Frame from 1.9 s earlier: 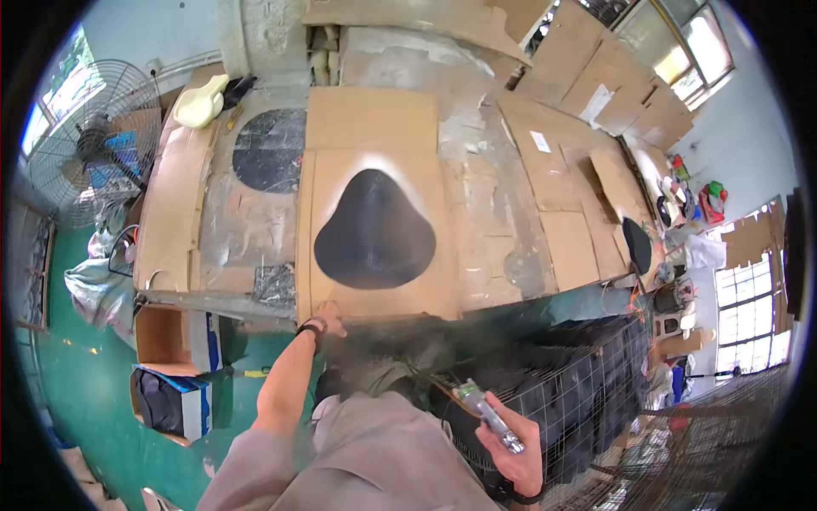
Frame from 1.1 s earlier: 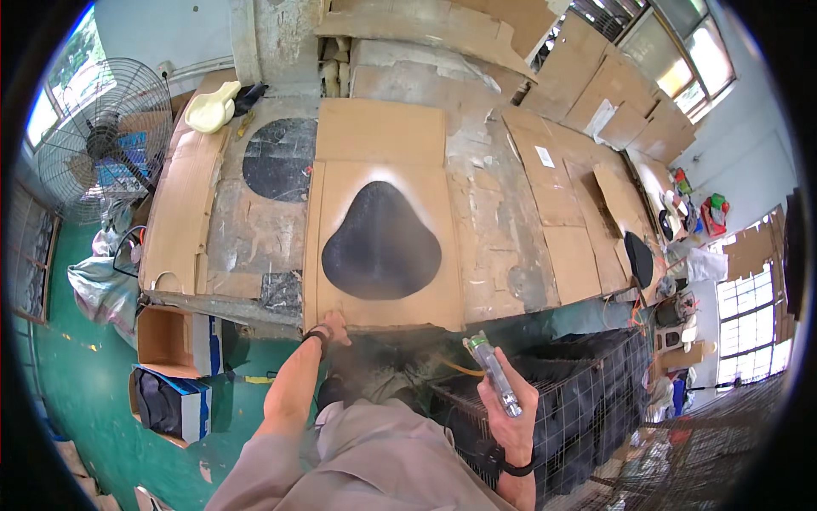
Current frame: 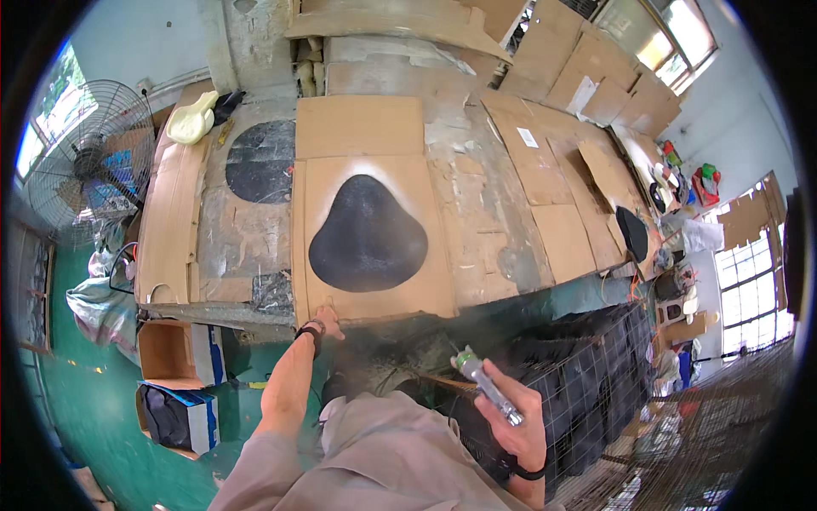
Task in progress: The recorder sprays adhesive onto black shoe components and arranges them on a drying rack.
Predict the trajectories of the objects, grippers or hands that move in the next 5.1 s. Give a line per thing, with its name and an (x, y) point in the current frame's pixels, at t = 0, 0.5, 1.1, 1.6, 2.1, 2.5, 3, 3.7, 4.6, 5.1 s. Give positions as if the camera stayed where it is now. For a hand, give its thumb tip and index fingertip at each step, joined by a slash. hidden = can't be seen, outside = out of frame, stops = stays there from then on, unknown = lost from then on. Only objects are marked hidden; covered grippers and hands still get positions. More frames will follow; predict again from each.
metal spray gun: (486, 386) (497, 390) (480, 396) (486, 412) (474, 422) (494, 434) (484, 444) (394, 468) (418, 466) (466, 450)
black pear-shaped fabric piece: (368, 239) (368, 239) (368, 239) (368, 239) (373, 234) (393, 222) (517, 201) (587, 435) (539, 481) (539, 481)
left hand: (342, 343)/(334, 321) (344, 342)/(333, 322) (342, 340)/(333, 321) (336, 299)/(329, 291) (327, 266)/(324, 260) (358, 207)/(355, 207) (474, 153)/(486, 148) (599, 396)/(604, 400) (543, 421)/(536, 422) (412, 332)/(411, 330)
right hand: (479, 400)/(488, 362) (489, 410)/(499, 370) (469, 412)/(481, 376) (474, 425)/(493, 396) (463, 435)/(480, 405) (483, 445)/(502, 420) (474, 460)/(496, 439) (390, 464)/(395, 464) (413, 468)/(421, 465) (462, 457)/(474, 444)

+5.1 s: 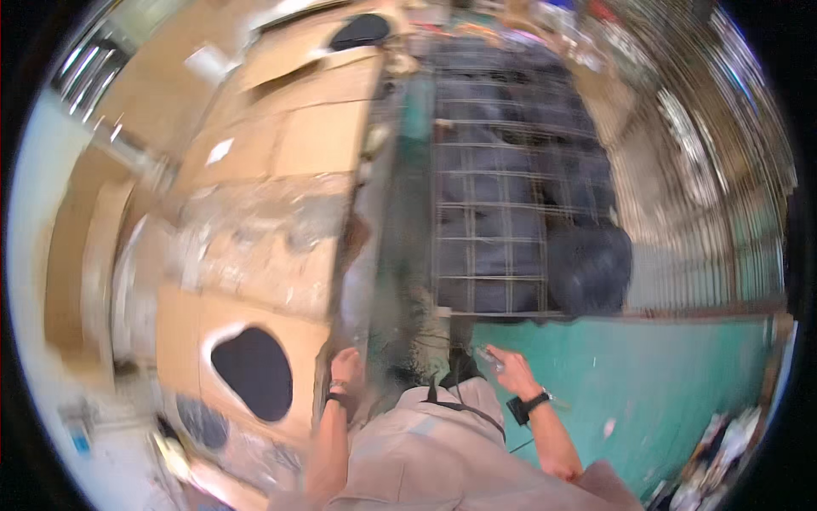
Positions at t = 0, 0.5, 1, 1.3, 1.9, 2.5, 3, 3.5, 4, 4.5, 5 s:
metal spray gun: (490, 359) (391, 426) (308, 438) (307, 438) (331, 458) (295, 426) (301, 437) (314, 439) (313, 445) (312, 429) (333, 455)
left hand: (354, 352)/(355, 349) (392, 433)/(392, 435) (370, 427)/(371, 422) (398, 433)/(405, 433) (382, 431)/(383, 426) (386, 437)/(388, 433) (381, 426)/(385, 423) (388, 426)/(392, 424) (383, 423)/(389, 422) (350, 421)/(349, 416) (293, 408)/(287, 412)
right hand: (495, 367)/(489, 346) (404, 441)/(377, 411) (325, 451)/(290, 425) (328, 445)/(283, 428) (354, 465)/(307, 448) (311, 431)/(271, 415) (324, 449)/(282, 430) (335, 447)/(290, 429) (328, 448)/(287, 430) (333, 441)/(289, 416) (355, 465)/(309, 442)

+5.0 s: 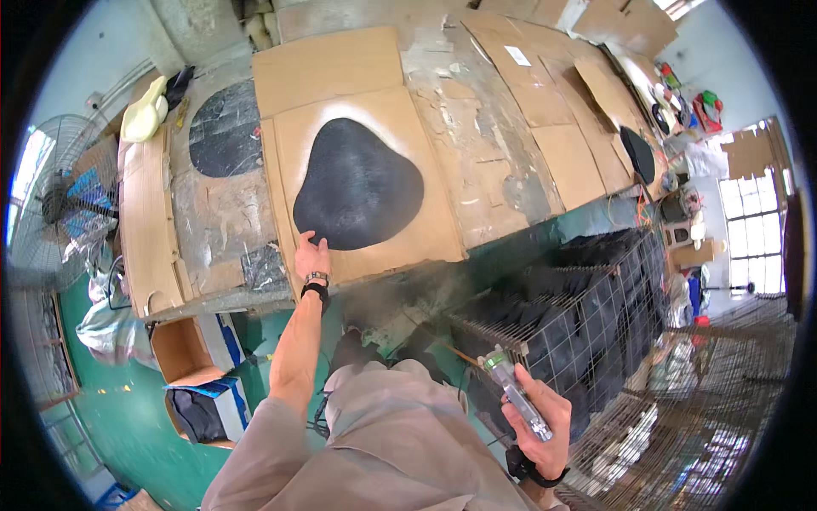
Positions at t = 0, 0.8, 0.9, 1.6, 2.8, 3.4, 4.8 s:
metal spray gun: (514, 392) (506, 398) (509, 399) (519, 411) (529, 431) (534, 422) (538, 422)
black pear-shaped fabric piece: (356, 187) (367, 179) (370, 176) (543, 193) (636, 382) (613, 377) (607, 376)
left hand: (323, 241)/(312, 235) (323, 194)/(326, 195) (325, 187)/(328, 188) (492, 142)/(506, 133) (648, 343)/(647, 345) (626, 340)/(624, 331) (610, 332)/(594, 326)
right hand: (503, 411)/(515, 367) (498, 413)/(514, 380) (499, 413)/(516, 381) (512, 423)/(533, 401) (516, 444)/(535, 432) (524, 433)/(543, 417) (527, 430)/(548, 418)

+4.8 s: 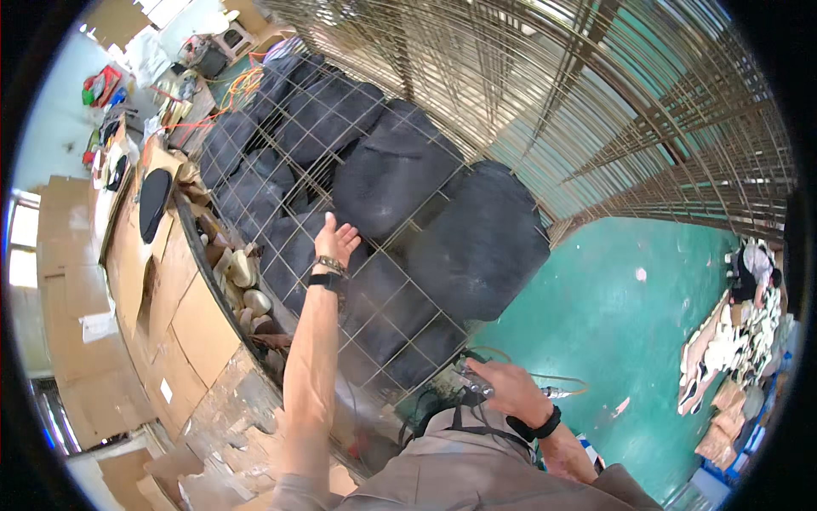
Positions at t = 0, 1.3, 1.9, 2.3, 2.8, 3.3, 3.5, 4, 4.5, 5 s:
metal spray gun: (475, 381) outside outside outside outside outside outside outside outside outside
left hand: (326, 211)/(335, 221) (474, 462)/(478, 458) (450, 476)/(448, 472) (480, 464)/(479, 459) (465, 470)/(462, 465) (466, 464)/(466, 460) (459, 468)/(458, 464) (464, 466)/(462, 461) (458, 467)/(456, 462) (442, 472)/(440, 469)
right hand: (489, 392)/(469, 359) outside outside outside outside outside outside outside outside outside

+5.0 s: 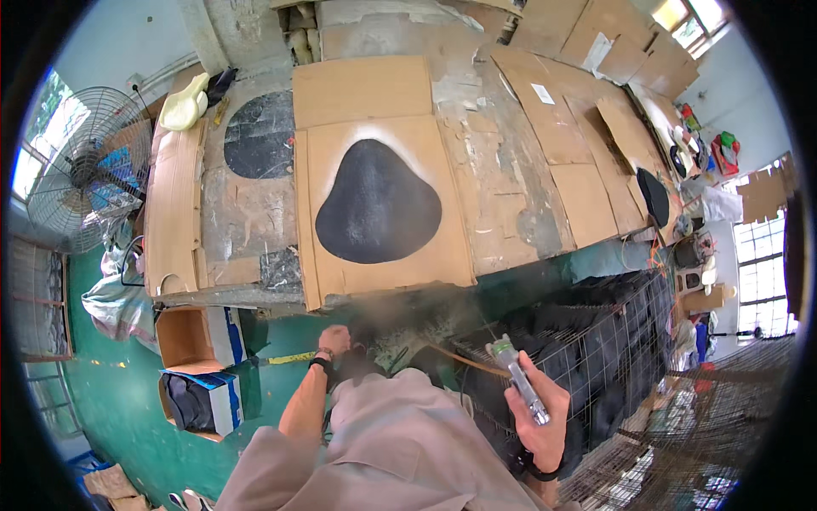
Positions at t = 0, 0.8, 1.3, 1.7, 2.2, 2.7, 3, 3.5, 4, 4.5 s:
metal spray gun: (517, 378) (479, 406) (508, 408) (517, 420) (522, 435) (514, 429) stops
black pear-shaped fabric piece: (378, 206) (381, 202) (408, 180) (507, 155) (579, 289) (648, 366) (661, 396) (639, 385) stops
left hand: (345, 331)/(347, 329) (338, 230)/(326, 226) (378, 143)/(374, 146) (440, 105)/(456, 98) (561, 209)/(568, 212) (666, 314)/(665, 315) (693, 364)/(693, 360) (639, 352)/(642, 350) (628, 363)/(632, 359) (574, 331)/(575, 327)
right hand: (507, 396)/(521, 357) (465, 416)/(486, 389) (498, 417)/(518, 393) (506, 429)/(530, 409) (511, 445)/(530, 436) (503, 441)/(519, 433) (504, 438)/(522, 431) (509, 435)/(524, 431) (505, 434)/(518, 430) (508, 442)/(518, 434)

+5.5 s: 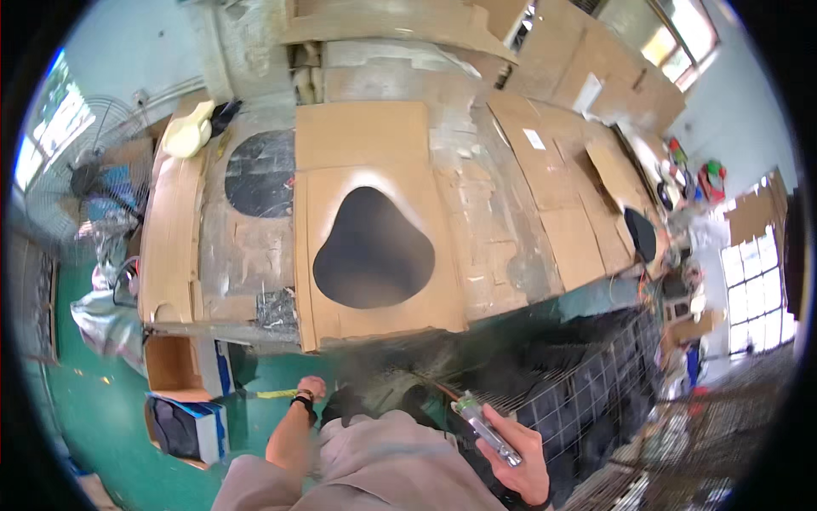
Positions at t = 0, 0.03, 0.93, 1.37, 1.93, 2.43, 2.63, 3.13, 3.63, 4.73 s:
metal spray gun: (485, 428) (486, 423) (496, 425) (492, 368) (507, 393) (509, 421) (517, 419) (485, 424) (510, 426) (485, 468)
black pear-shaped fabric piece: (373, 253) (373, 253) (373, 253) (373, 253) (373, 253) (373, 253) (373, 253) (373, 253) (373, 253) (399, 237)
left hand: (319, 384)/(325, 385) (318, 382)/(325, 383) (332, 380)/(337, 381) (326, 381)/(331, 380) (329, 375)/(332, 374) (334, 386)/(334, 388) (328, 384)/(331, 383) (330, 381)/(333, 382) (343, 321)/(342, 321) (385, 208)/(382, 206)
right hand: (481, 443)/(491, 405) (480, 439)/(490, 401) (494, 444)/(495, 408) (486, 381)/(495, 345) (500, 408)/(509, 369) (506, 435)/(510, 398) (510, 433)/(518, 397) (486, 436)/(486, 400) (503, 438)/(516, 404) (474, 476)/(496, 456)

